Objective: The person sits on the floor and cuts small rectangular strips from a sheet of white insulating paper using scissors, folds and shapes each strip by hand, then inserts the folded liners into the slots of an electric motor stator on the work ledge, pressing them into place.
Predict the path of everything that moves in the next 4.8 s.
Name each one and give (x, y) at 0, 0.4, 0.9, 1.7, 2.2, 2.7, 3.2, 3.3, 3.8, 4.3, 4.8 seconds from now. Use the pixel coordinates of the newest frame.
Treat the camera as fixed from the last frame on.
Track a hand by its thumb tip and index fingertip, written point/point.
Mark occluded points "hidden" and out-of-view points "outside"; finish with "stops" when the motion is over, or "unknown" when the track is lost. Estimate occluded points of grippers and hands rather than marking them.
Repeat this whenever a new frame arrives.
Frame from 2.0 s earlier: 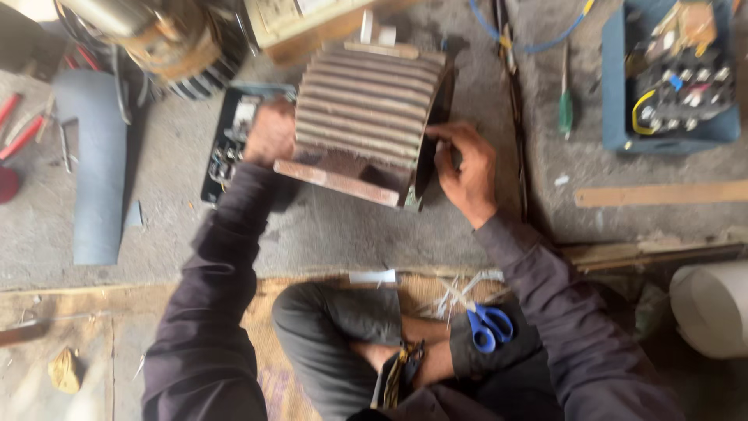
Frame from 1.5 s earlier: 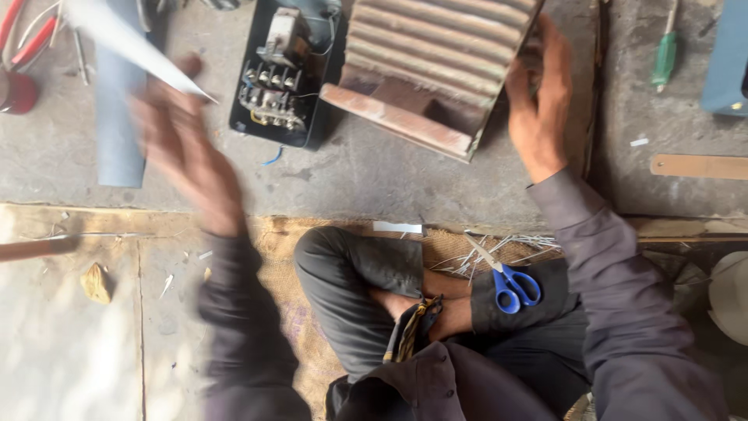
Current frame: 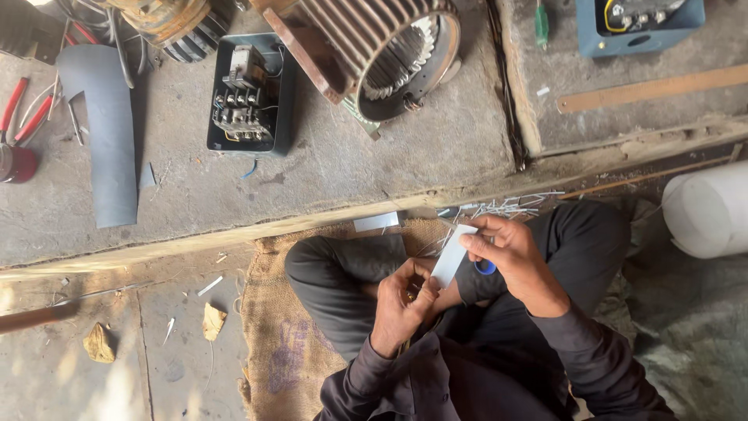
white insulating paper strip, creased: (451, 255) (446, 268) (445, 298) (452, 280) (462, 290) (456, 289) (443, 267) (456, 259) (448, 274) (447, 278) (444, 282)
left hand: (434, 282)/(430, 285) (422, 285)/(420, 287) (415, 303)/(412, 305) (446, 274)/(447, 269) (418, 264)/(419, 259) (452, 282)/(446, 274) (410, 263)/(412, 260) (420, 276)/(420, 269) (438, 280)/(436, 271) (442, 284)/(440, 273) (442, 281)/(432, 273)
right hand: (466, 241)/(460, 234) (467, 263)/(469, 259) (477, 305)/(476, 298) (461, 275)/(461, 268) (476, 279)/(477, 273) (464, 275)/(464, 267) (463, 281)/(458, 273) (482, 262)/(476, 253) (456, 279)/(452, 275) (454, 280)/(455, 271) (449, 281)/(456, 275)

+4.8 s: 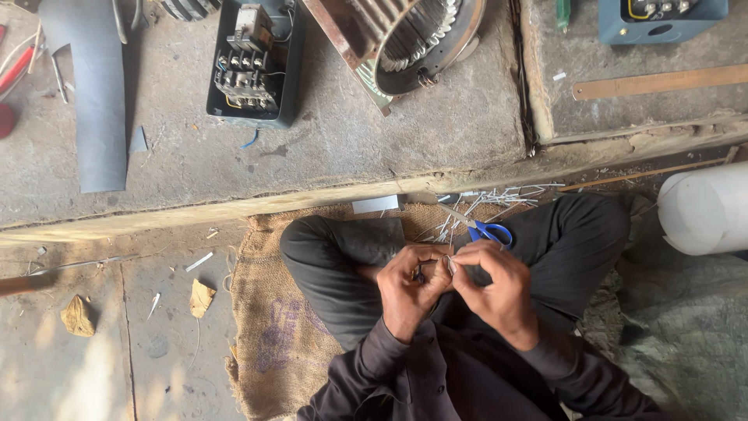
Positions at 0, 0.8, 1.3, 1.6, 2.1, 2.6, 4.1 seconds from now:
white insulating paper strip, creased: (450, 264) (414, 292) (374, 283) (407, 246) (420, 257) (423, 257) (437, 242)
white insulating paper strip, flat: (375, 203) (375, 203) (372, 207) (417, 236) (438, 266) (427, 257) (438, 243)
left hand: (447, 263)/(438, 255) (399, 281)/(401, 277) (355, 268)/(359, 265) (382, 236)/(385, 233) (407, 236)/(406, 231) (416, 239)/(414, 228) (429, 256)/(431, 250)
right hand: (456, 263)/(463, 257) (430, 225)/(431, 220) (383, 202)/(386, 201) (436, 253)/(439, 257) (452, 278)/(433, 263) (435, 245)/(435, 231) (445, 218)/(445, 211)

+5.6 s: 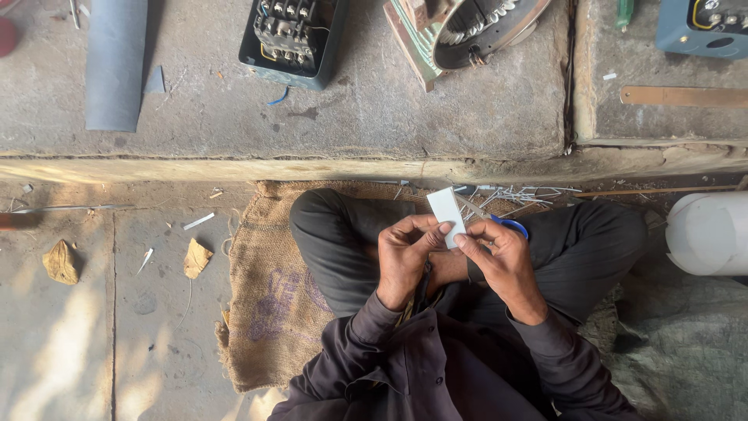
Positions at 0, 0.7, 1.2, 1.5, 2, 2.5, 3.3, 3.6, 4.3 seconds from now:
white insulating paper strip, creased: (446, 216) (449, 228) (454, 246) (466, 220) (501, 213) (517, 236) (517, 239) (516, 238) (485, 238)
white insulating paper strip, flat: (449, 216) (452, 228) (456, 246) (468, 220) (501, 213) (517, 236) (517, 239) (516, 238) (485, 238)
left hand: (444, 229)/(443, 222) (432, 215)/(431, 210) (443, 220)/(446, 212) (437, 218)/(449, 224) (460, 239)/(464, 235) (470, 249)/(474, 246) (469, 251)/(473, 246) (469, 250)/(472, 245) (444, 244)/(447, 243)
right hand: (458, 241)/(457, 241) (464, 254)/(465, 252) (459, 235)/(459, 234) (478, 207)/(475, 206) (517, 213)/(514, 210) (488, 241)/(485, 235) (486, 243)/(483, 236) (487, 244)/(484, 236) (509, 240)/(507, 239)

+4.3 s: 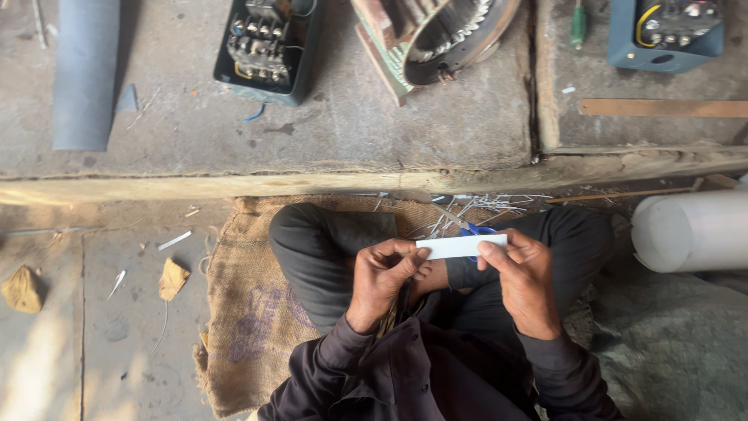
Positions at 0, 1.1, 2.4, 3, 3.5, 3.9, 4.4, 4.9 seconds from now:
blue-handled scissors: (470, 228) (470, 228) (476, 233) (465, 241) (470, 272) (461, 263) (457, 259) (456, 257)
white insulating paper strip, creased: (460, 247) (445, 244) (416, 222) (398, 217) (401, 212) (410, 216) stops
white insulating paper strip, flat: (460, 247) (445, 244) (416, 222) (398, 217) (401, 212) (410, 216) stops
left hand: (422, 255)/(425, 253) (405, 251)/(410, 251) (434, 228)/(437, 229) (415, 223)/(419, 227) (420, 217)/(424, 215) (427, 220)/(434, 219) stops
right hand: (483, 248)/(481, 247) (481, 246)/(473, 244) (463, 232)/(472, 217) (466, 254)/(463, 238) (477, 308)/(444, 268) (458, 297)/(432, 252) (449, 287)/(431, 258) (445, 283)/(429, 262)

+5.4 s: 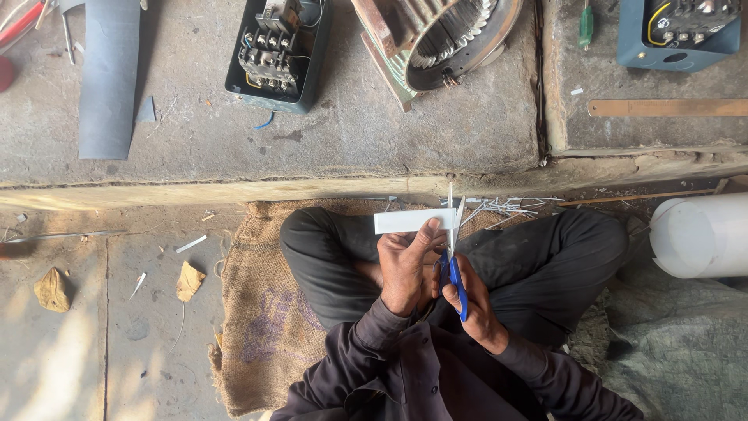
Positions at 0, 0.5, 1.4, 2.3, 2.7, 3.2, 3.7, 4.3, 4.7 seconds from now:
blue-handled scissors: (452, 260) (452, 258) (451, 261) (451, 263) (492, 227) (489, 200) (480, 192) (495, 192) (489, 187)
white insulating paper strip, creased: (414, 221) (414, 220) (414, 221) (414, 221) (416, 222) (425, 228) (441, 243) (434, 221) (429, 206)
white insulating paper strip, flat: (414, 221) (414, 220) (414, 221) (414, 221) (416, 222) (425, 228) (441, 243) (456, 224) (450, 222)
left hand: (429, 225)/(436, 219) (430, 222)/(436, 218) (430, 224)/(435, 221) (433, 225)/(438, 222) (438, 226)/(442, 226) (444, 235)/(448, 226) (431, 249)/(431, 243) (406, 216)/(414, 210) (417, 211)/(423, 203)
right hand: (448, 286)/(436, 270) (446, 285)/(436, 271) (443, 283)/(435, 264) (439, 287)/(434, 264) (464, 258)/(475, 225) (462, 232)/(474, 198) (474, 228)/(471, 189) (469, 226)/(480, 191) (462, 221)/(475, 187)

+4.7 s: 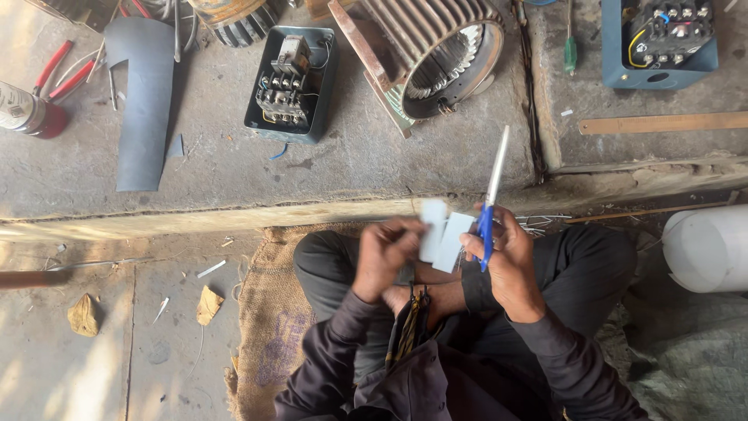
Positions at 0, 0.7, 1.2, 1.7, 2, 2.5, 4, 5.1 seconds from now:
blue-handled scissors: (489, 208) (512, 201) (472, 256) (465, 262) (465, 260) (467, 258) (465, 271) (463, 260)
white insulating paper strip, creased: (431, 228) (367, 165) stops
white insulating paper strip, flat: (452, 242) (473, 237) (432, 197) (448, 192) (450, 192) (452, 191) (450, 189) (454, 198)
left hand: (420, 233)/(426, 225) (459, 264)/(464, 265) (437, 230)/(441, 232) (449, 225)/(452, 231) (452, 224)/(455, 229) (455, 225)/(456, 228) (443, 202)/(447, 204) (447, 210)/(449, 213)
right hand: (464, 241)/(475, 208) (485, 232)/(496, 200) (474, 285)/(456, 247) (461, 290)/(452, 246) (460, 288)/(451, 247) (458, 288)/(451, 246) (465, 300)/(449, 259) (464, 287)/(450, 252)

